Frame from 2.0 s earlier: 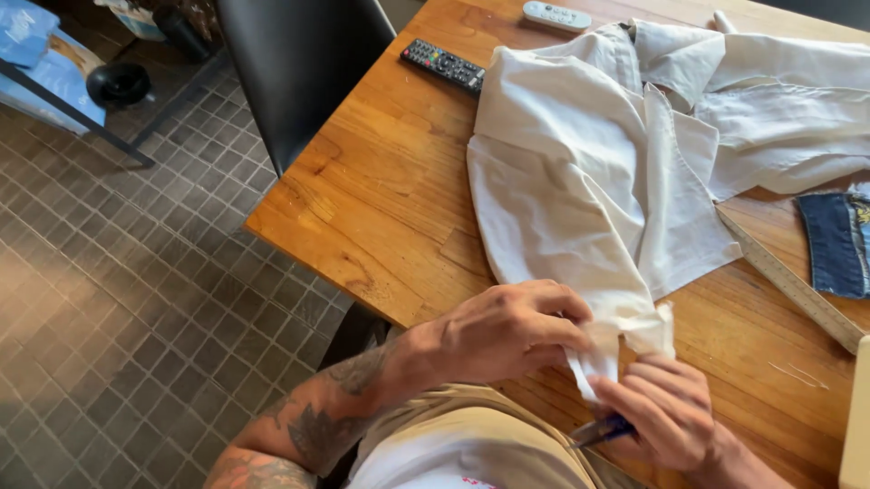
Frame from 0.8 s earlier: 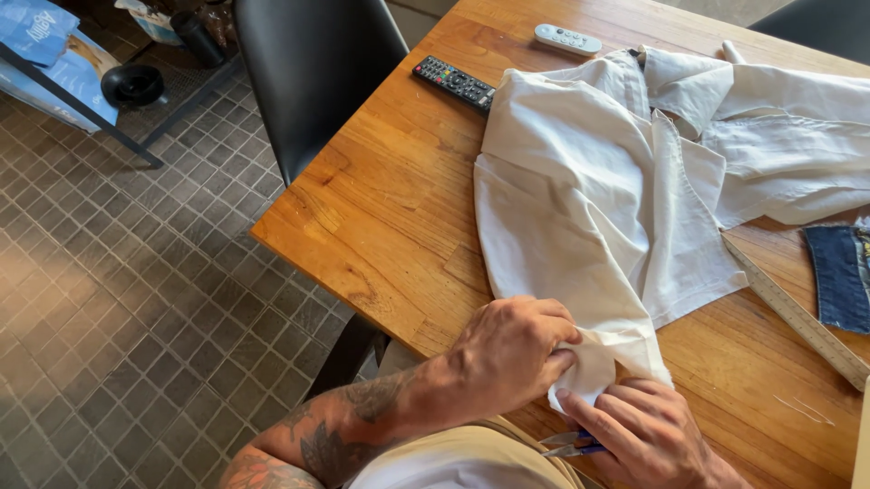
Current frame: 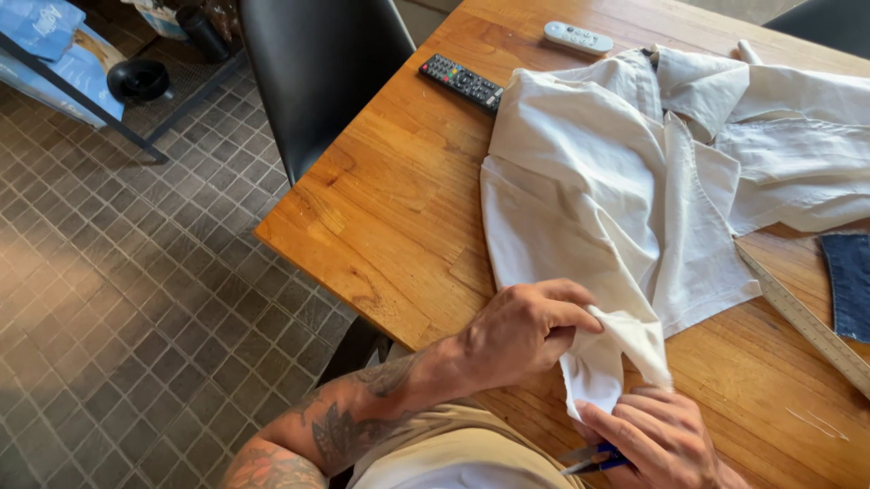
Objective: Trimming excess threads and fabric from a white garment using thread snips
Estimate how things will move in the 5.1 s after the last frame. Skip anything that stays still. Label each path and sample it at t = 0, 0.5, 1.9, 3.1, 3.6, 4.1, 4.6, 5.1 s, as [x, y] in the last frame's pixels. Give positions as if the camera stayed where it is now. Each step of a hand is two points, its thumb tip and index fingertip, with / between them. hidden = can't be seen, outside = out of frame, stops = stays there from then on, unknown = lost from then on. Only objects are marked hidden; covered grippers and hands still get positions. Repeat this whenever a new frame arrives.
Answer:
white shirt: [632, 198] [634, 198] [626, 195] [627, 196] [632, 186] [623, 167] [632, 159] [641, 172]
blue-handled thread snips: [597, 458] [595, 467] [598, 451] [640, 422] [597, 442] [626, 330] [612, 320] [588, 330]
left hand: [582, 324]/[603, 325] [576, 291]/[579, 277] [557, 359]/[578, 353] [591, 393]/[568, 371] [605, 349]/[571, 349] [588, 302]/[562, 294] [562, 302]/[547, 302] [566, 314]/[546, 310]
right hand: [592, 445]/[584, 401] [601, 473]/[591, 410] [583, 430]/[585, 395] [628, 400]/[635, 378] [585, 421]/[581, 387] [613, 332]/[612, 326] [597, 336]/[617, 307] [578, 340]/[596, 321]

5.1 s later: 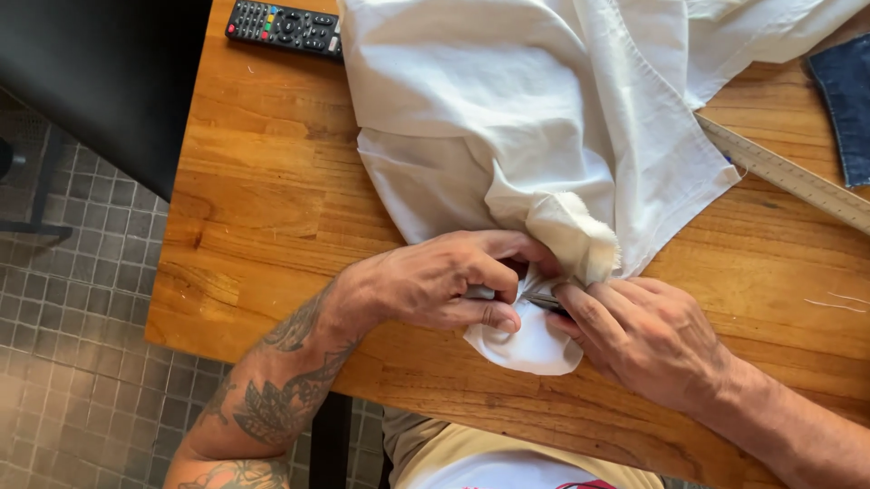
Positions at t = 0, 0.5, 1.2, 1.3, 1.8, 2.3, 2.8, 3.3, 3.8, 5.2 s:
blue-handled thread snips: [557, 306] [548, 310] [546, 308] [545, 311] [546, 311] [541, 313] [543, 316] [544, 318] [587, 322] [553, 433]
left hand: [520, 327]/[498, 316] [519, 328]/[495, 318] [518, 328]/[495, 317] [517, 328]/[495, 316] [516, 332]/[491, 321] [516, 344]/[491, 335] [512, 357]/[484, 347] [508, 356]/[482, 349] [515, 360]/[502, 357] [508, 232]/[534, 220]
right hand: [550, 322]/[562, 291] [549, 326]/[554, 288] [545, 325]/[552, 284] [547, 325]/[552, 288] [565, 316]/[552, 289] [562, 320]/[550, 293] [566, 323]/[551, 294] [567, 324]/[551, 295] [547, 337]/[565, 298] [543, 422]/[535, 402]

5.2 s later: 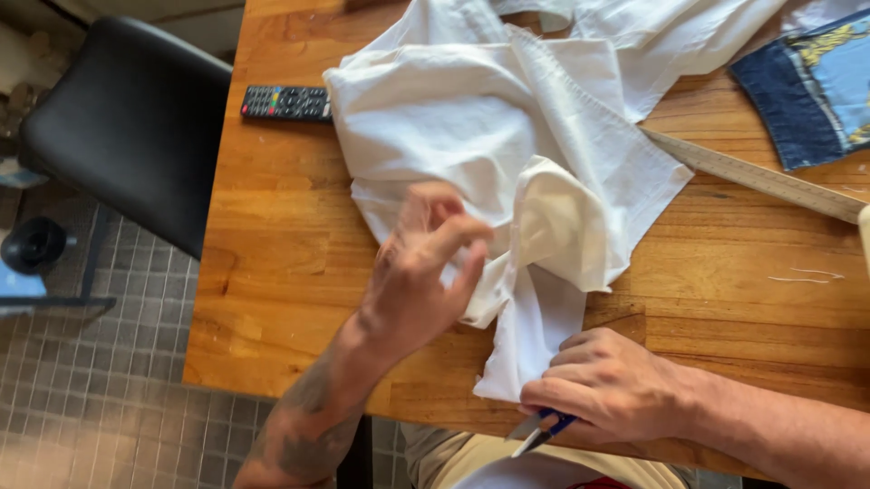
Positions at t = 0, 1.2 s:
left hand: [480, 249]/[497, 234] [525, 311]/[530, 263]

